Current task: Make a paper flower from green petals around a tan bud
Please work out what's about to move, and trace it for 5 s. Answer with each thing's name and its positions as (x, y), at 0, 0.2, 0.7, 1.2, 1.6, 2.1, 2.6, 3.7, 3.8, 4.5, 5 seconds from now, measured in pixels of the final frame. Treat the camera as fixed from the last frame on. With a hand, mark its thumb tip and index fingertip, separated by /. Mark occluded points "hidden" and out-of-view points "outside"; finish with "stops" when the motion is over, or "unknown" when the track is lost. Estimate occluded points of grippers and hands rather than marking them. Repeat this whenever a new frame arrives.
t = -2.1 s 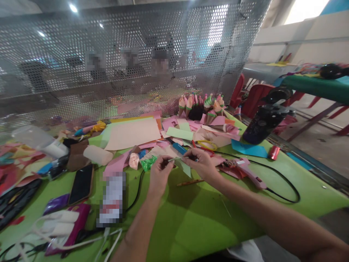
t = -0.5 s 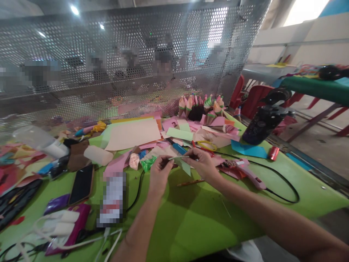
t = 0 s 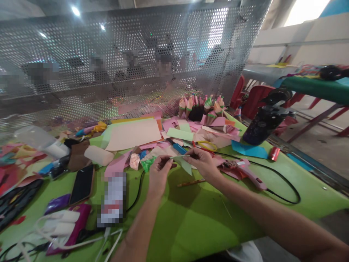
light green paper petal: (184, 164) (184, 164) (184, 164) (184, 164) (184, 164) (184, 166) (184, 165) (183, 166) (184, 166) (176, 161) (178, 160)
right hand: (182, 156)/(184, 159) (182, 156)/(184, 159) (183, 157)/(185, 159) (184, 158)/(184, 159) (182, 158)/(184, 159) (182, 160)/(184, 160) (182, 160)/(185, 162) (181, 160)/(184, 162) (181, 159)/(185, 163) (185, 161)/(179, 152) (181, 162)/(183, 161)

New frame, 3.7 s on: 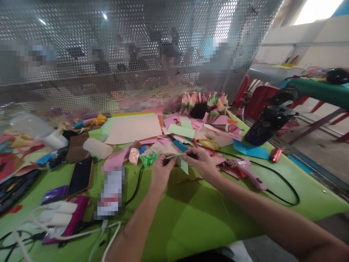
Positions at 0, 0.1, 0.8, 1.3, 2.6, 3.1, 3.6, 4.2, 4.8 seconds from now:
light green paper petal: (183, 162) (184, 162) (176, 157) (178, 156) (175, 154) (174, 157) (175, 156) (175, 156) (181, 157)
left hand: (179, 158)/(176, 157) (179, 158)/(177, 157) (172, 154)/(170, 154) (177, 156)/(173, 156) (179, 157)/(175, 154) (183, 160)/(181, 155) (182, 161)/(178, 153) (184, 161)/(179, 155) (179, 159)/(180, 153)
right hand: (181, 156)/(184, 159) (181, 156)/(185, 160) (186, 158)/(180, 148) (181, 158)/(183, 158) (180, 159)/(184, 158) (182, 153)/(186, 156) stops

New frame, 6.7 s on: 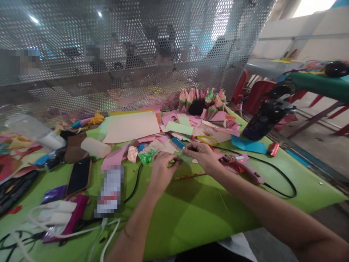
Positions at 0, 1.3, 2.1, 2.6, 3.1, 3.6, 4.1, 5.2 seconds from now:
light green paper petal: (182, 155) (179, 150) (180, 149) (180, 149) (175, 149) (176, 155) (179, 157) (180, 159)
left hand: (178, 161)/(180, 161) (173, 157)/(175, 158) (174, 157)/(175, 158) (174, 156)/(174, 157) (170, 150)/(169, 149) (171, 153)/(171, 153) stops

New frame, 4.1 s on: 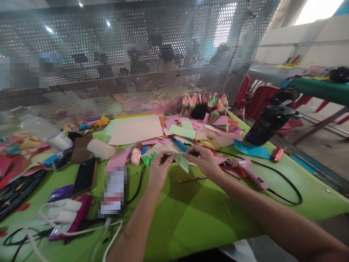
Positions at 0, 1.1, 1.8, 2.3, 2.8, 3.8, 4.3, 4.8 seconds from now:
left hand: (175, 155)/(173, 154) (174, 155)/(172, 155) (177, 157)/(177, 160) (172, 156)/(172, 156) (171, 156)/(170, 156) (173, 156)/(172, 156) (177, 158)/(174, 153) (179, 160)/(181, 161)
right hand: (184, 155)/(186, 157) (185, 155)/(187, 157) (188, 157)/(192, 155) (184, 156)/(187, 159) (184, 155)/(188, 158) (187, 155)/(180, 149) (182, 159)/(188, 161) (183, 156)/(187, 157)

